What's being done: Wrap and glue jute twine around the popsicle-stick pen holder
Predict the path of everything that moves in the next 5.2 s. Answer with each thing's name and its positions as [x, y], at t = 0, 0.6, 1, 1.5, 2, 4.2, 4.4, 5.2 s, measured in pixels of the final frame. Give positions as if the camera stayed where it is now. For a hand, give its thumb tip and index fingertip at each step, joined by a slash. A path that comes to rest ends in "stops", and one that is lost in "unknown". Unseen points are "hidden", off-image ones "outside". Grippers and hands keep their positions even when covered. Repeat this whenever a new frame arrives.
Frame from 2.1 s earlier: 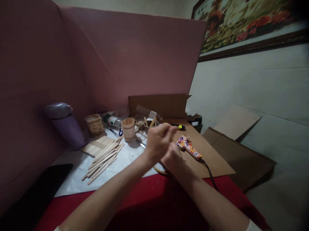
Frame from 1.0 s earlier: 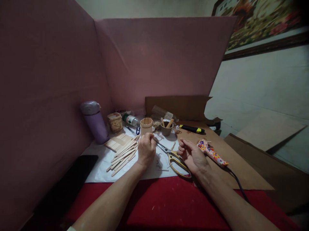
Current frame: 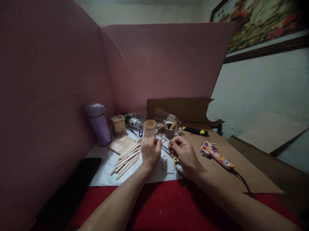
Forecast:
popsicle-stick pen holder with flower decoration: [119, 124] [119, 124] [119, 124] [122, 125] [128, 126] [124, 121] [122, 120] hidden
left hand: [159, 140]/[159, 146] [149, 133]/[150, 137] [123, 121]/[124, 116] [122, 122]/[124, 118] [126, 118]/[126, 116] [114, 104]/[128, 109] [111, 103]/[125, 110] unknown
right hand: [169, 139]/[173, 146] [159, 160]/[163, 165] [160, 162]/[162, 170] [159, 163]/[161, 171] [158, 165]/[162, 174] stops

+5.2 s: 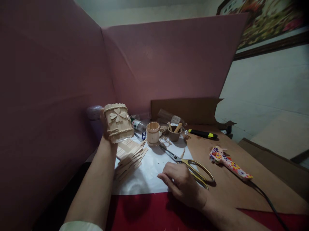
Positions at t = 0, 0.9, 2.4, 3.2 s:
popsicle-stick pen holder with flower decoration: hidden [123, 125] [171, 146] [149, 129]
right hand: [161, 175]/[167, 186] [161, 174]/[166, 184] [163, 159]/[173, 138] [167, 162]/[175, 140]

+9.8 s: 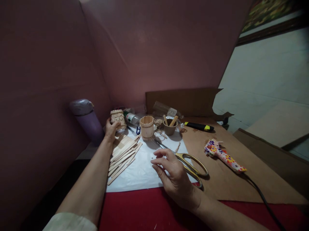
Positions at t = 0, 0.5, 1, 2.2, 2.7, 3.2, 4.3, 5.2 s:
right hand: [157, 165]/[151, 164] [157, 165]/[151, 163] [157, 165]/[151, 164] [157, 167]/[150, 165] [157, 169]/[150, 167] [156, 170]/[150, 169] [155, 170]/[149, 169] [182, 117]/[175, 123]

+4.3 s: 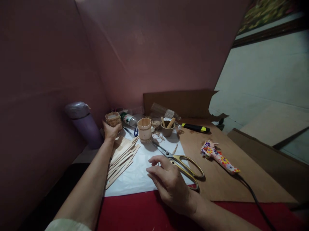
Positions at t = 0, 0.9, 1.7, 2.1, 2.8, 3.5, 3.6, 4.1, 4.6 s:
gold-handled scissors: [177, 160] [177, 160] [177, 160] [177, 160] [177, 160] [173, 160] [175, 159] [186, 158] [188, 160]
single wooden popsicle stick: [163, 123] hidden [164, 118] [174, 119] [162, 140] [144, 132] [142, 133] [148, 139] [154, 145]
left hand: [121, 124]/[106, 116] [164, 132]/[164, 123] [175, 170]/[178, 171] [175, 166]/[179, 170] [159, 144]/[165, 151] [151, 139]/[152, 143] [148, 138]/[149, 142] [153, 142]/[155, 146] [156, 148]/[161, 151]
right hand: [153, 174]/[147, 173] [179, 121]/[173, 126] [159, 110]/[161, 112] [172, 112]/[170, 116] [167, 147]/[161, 145] [186, 170]/[181, 164] [185, 168]/[181, 159] [185, 154]/[184, 163] [189, 147]/[181, 167]

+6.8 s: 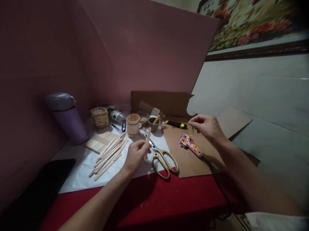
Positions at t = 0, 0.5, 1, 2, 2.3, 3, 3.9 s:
gold-handled scissors: [160, 155] [160, 155] [160, 155] [160, 155] [160, 155] [168, 151] [161, 148]
single wooden popsicle stick: [148, 141] [148, 141] [146, 138] [142, 137] [142, 137] [144, 141] [141, 146]
short jute twine scrap: [191, 126] [206, 132] hidden hidden hidden hidden hidden
left hand: [151, 143]/[152, 148] [151, 142]/[152, 148] [149, 140]/[151, 144] [146, 140]/[147, 142] [146, 138]/[147, 141] [147, 142]/[147, 138] [143, 138]/[143, 140]
right hand: [187, 123]/[189, 124] [209, 125]/[209, 126] [211, 134]/[209, 139] unknown

